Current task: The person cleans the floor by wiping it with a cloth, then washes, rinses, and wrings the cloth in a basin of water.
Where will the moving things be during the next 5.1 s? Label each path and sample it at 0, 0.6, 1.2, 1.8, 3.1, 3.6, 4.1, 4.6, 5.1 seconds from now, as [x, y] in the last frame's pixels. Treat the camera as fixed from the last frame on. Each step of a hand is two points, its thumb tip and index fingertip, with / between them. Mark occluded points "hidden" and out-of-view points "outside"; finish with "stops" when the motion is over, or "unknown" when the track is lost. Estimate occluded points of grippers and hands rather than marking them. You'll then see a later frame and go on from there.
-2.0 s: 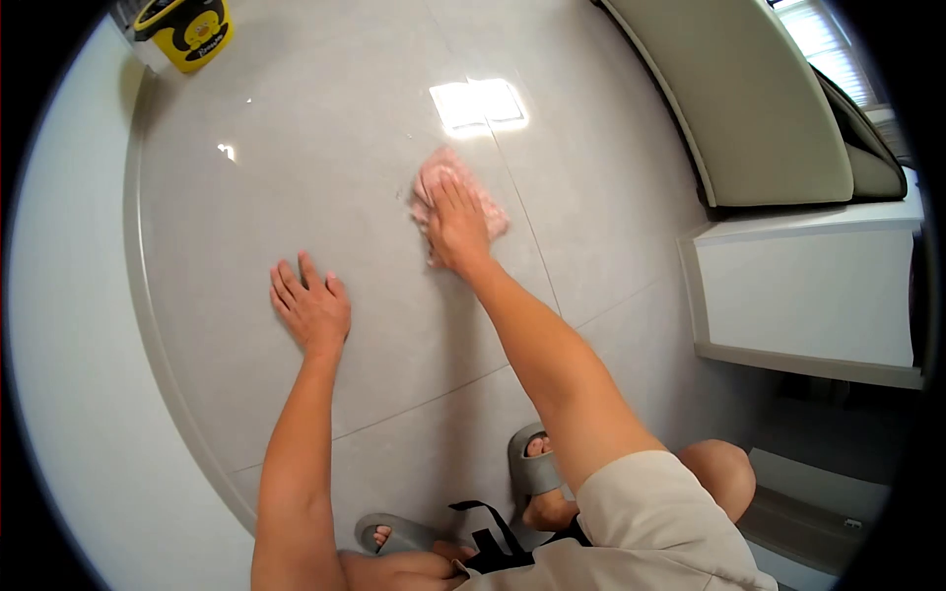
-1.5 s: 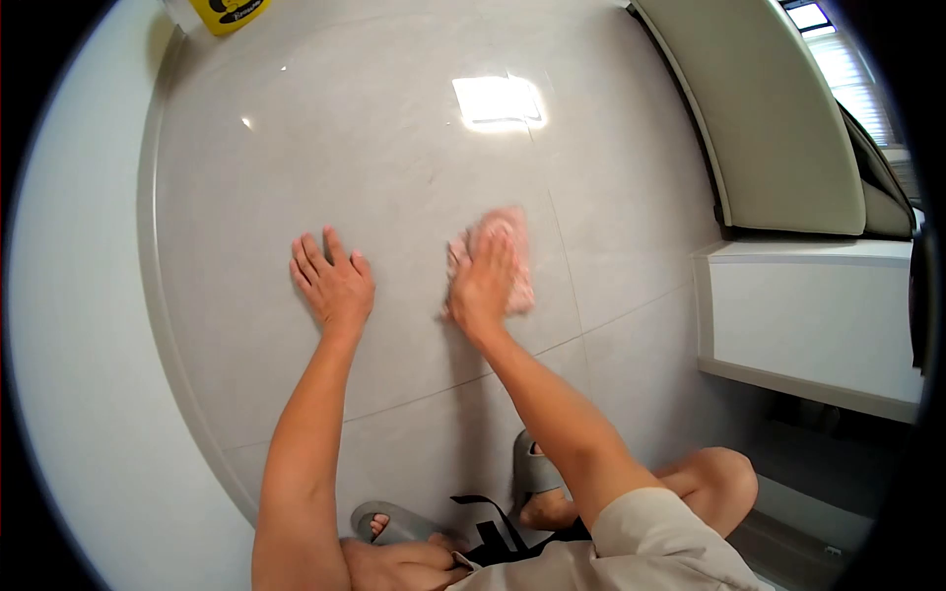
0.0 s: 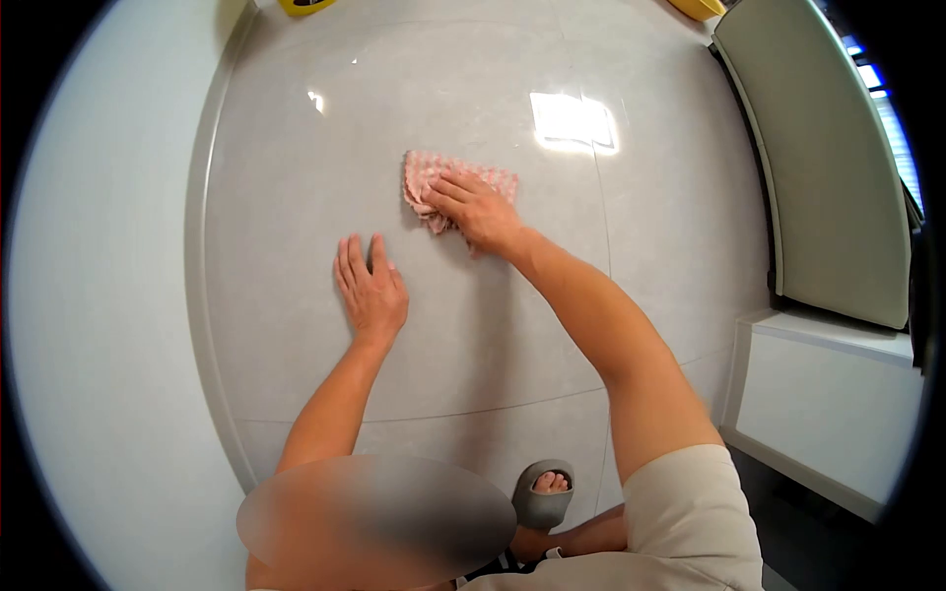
pink checkered cloth: [455, 192] [482, 210] [487, 275] [470, 199] [578, 244] [593, 240] [568, 212] [629, 287] [568, 199]
left hand: [389, 268]/[376, 238] [384, 266]/[375, 236] [312, 295]/[317, 255] [390, 254]/[375, 224] [421, 234]/[405, 203] [429, 230]/[405, 202] [441, 226]/[419, 199] [475, 230]/[456, 200] unknown
right hand: [461, 233]/[430, 198] [489, 245]/[458, 217] [492, 309]/[463, 297] [459, 234]/[439, 210] [558, 246]/[572, 220] [588, 249]/[599, 220] [578, 215]/[590, 193] [623, 282]/[637, 262] [580, 198]/[588, 181]

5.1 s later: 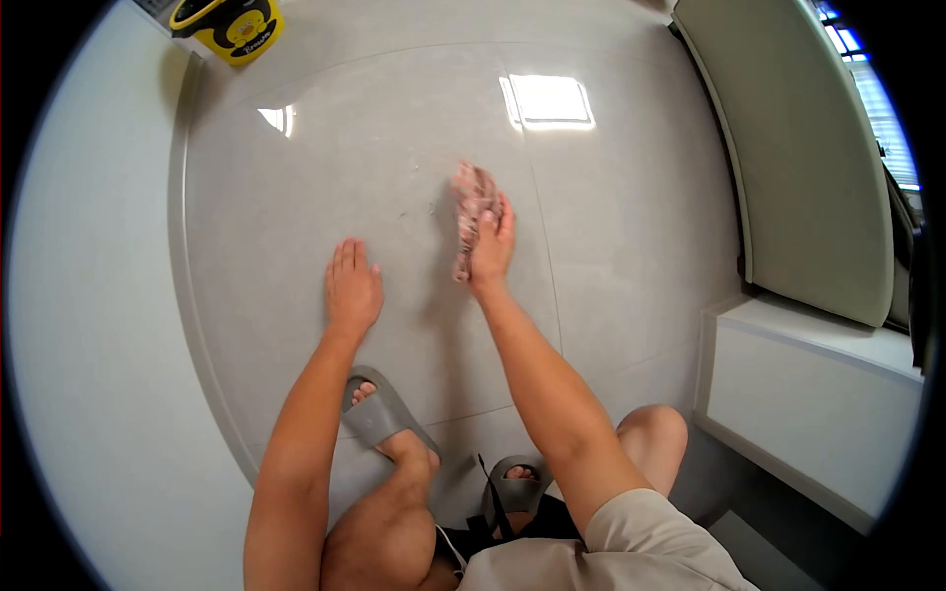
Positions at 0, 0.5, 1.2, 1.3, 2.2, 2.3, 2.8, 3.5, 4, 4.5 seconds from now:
pink checkered cloth: [473, 217] [527, 239] [471, 165] [473, 167] [528, 228] [501, 206] [455, 271] [443, 288] [390, 187] [361, 186]
right hand: [485, 216]/[495, 194] [536, 241]/[555, 220] [459, 187]/[476, 166] [468, 188]/[481, 167] [515, 250]/[527, 230] [487, 231]/[498, 209] [474, 286]/[459, 266] [466, 303]/[436, 305] [405, 202]/[378, 198] [377, 197]/[351, 192]

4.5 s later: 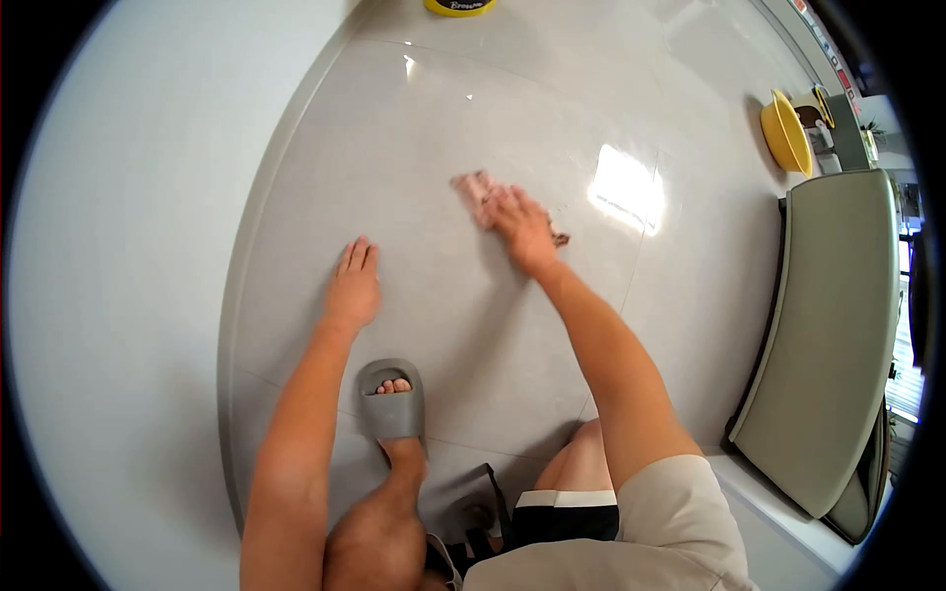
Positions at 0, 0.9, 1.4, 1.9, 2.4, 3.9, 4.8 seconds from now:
pink checkered cloth: [500, 207] [364, 257] [348, 220] [323, 168] [429, 118] [531, 280] [536, 160]
left hand: [369, 276]/[370, 248] [329, 276]/[283, 250] [307, 241]/[289, 219] [307, 232]/[291, 212] [316, 197]/[303, 177] [483, 259]/[491, 243] [524, 177]/[529, 155]
right hand: [507, 225]/[488, 206] [373, 281]/[352, 267] [353, 240]/[333, 230] [315, 191]/[299, 178] [408, 122]/[424, 103] [575, 286]/[587, 281] [559, 168]/[564, 158]

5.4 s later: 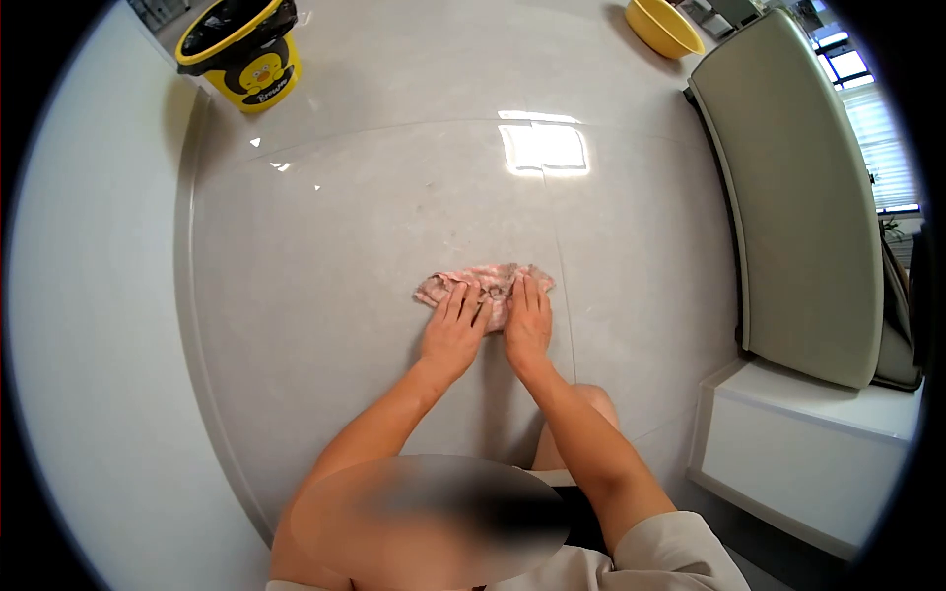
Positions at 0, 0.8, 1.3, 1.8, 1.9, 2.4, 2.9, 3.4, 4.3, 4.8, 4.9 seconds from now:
pink checkered cloth: [485, 294] [458, 281] [361, 271] [371, 346] [370, 347] [367, 253] [423, 252] [436, 265] [477, 206] [537, 190] [509, 171]
left hand: [475, 323]/[488, 298] [450, 320]/[465, 294] [358, 305]/[370, 279] [377, 385]/[379, 363] [380, 386]/[378, 363] [374, 285]/[377, 258] [425, 290]/[432, 262] [425, 302]/[436, 280] [443, 278]/[462, 256] [524, 260]/[519, 230] [510, 252]/[502, 224]
right hand: [509, 304]/[517, 276] [483, 299]/[480, 275] [385, 283]/[372, 259] [401, 372]/[388, 350] [396, 370]/[384, 346] [397, 273]/[383, 251] [450, 270]/[442, 242] [465, 288]/[459, 260] [465, 211]/[494, 180] [521, 191]/[558, 173] [495, 178]/[521, 151]

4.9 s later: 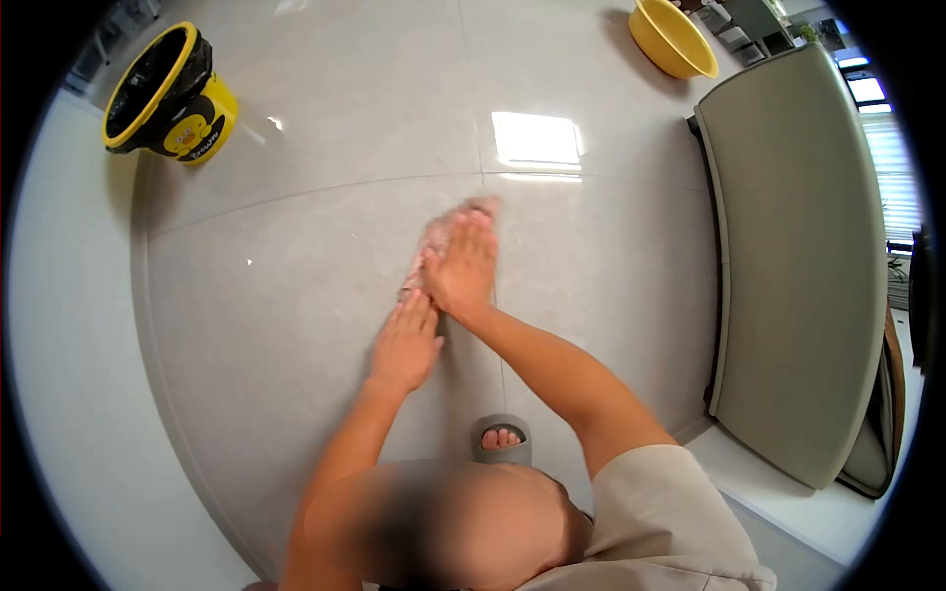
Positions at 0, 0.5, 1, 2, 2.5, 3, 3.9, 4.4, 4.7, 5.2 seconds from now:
pink checkered cloth: [445, 245] [524, 272] [473, 246] [576, 246] [426, 205] [472, 260] [320, 277] [337, 246] [304, 240] [332, 279]
left hand: [439, 341]/[433, 308] [343, 293]/[313, 276] [339, 289]/[309, 275] [335, 270]/[305, 259] [335, 271]/[307, 258] [331, 285]/[309, 262] [291, 349]/[274, 319] [260, 318]/[252, 285] [222, 306]/[229, 275] [225, 299]/[223, 270]
right hand: [429, 253]/[463, 218] [517, 267]/[548, 242] [457, 236]/[470, 208] [574, 227]/[600, 215] [415, 196]/[414, 169] [468, 256]/[477, 222] [309, 283]/[306, 241] [348, 231]/[331, 196] [304, 243]/[283, 212] [341, 268]/[320, 237]

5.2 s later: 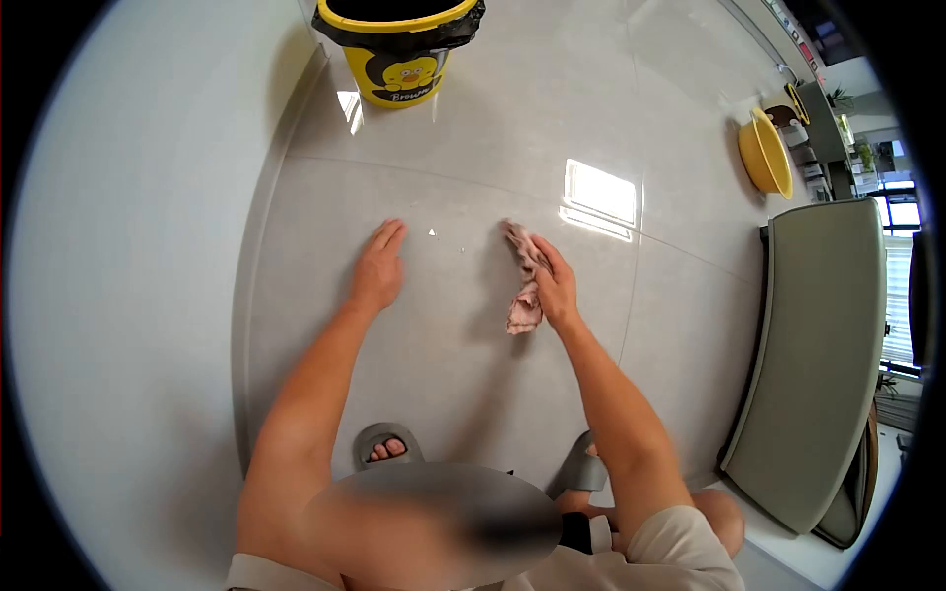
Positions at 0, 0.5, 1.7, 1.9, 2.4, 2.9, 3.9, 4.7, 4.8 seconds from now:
pink checkered cloth: [525, 279] [446, 247] [446, 249] [454, 252] [455, 260] [424, 297] [460, 224] [472, 217] [472, 208]
left hand: [391, 258]/[400, 227] [383, 269]/[391, 235] [382, 243]/[405, 212] [422, 232]/[450, 210] [432, 224]/[442, 213] [378, 299]/[387, 286] [448, 252]/[436, 199] [451, 241]/[432, 198] [451, 229]/[432, 185]
right hand: [537, 273]/[526, 238] [468, 244]/[465, 210] [453, 251]/[458, 210] [448, 279]/[486, 241] [473, 268]/[483, 259] [431, 341]/[431, 329] [469, 249]/[498, 224] [481, 246]/[518, 221] [481, 231]/[520, 211]

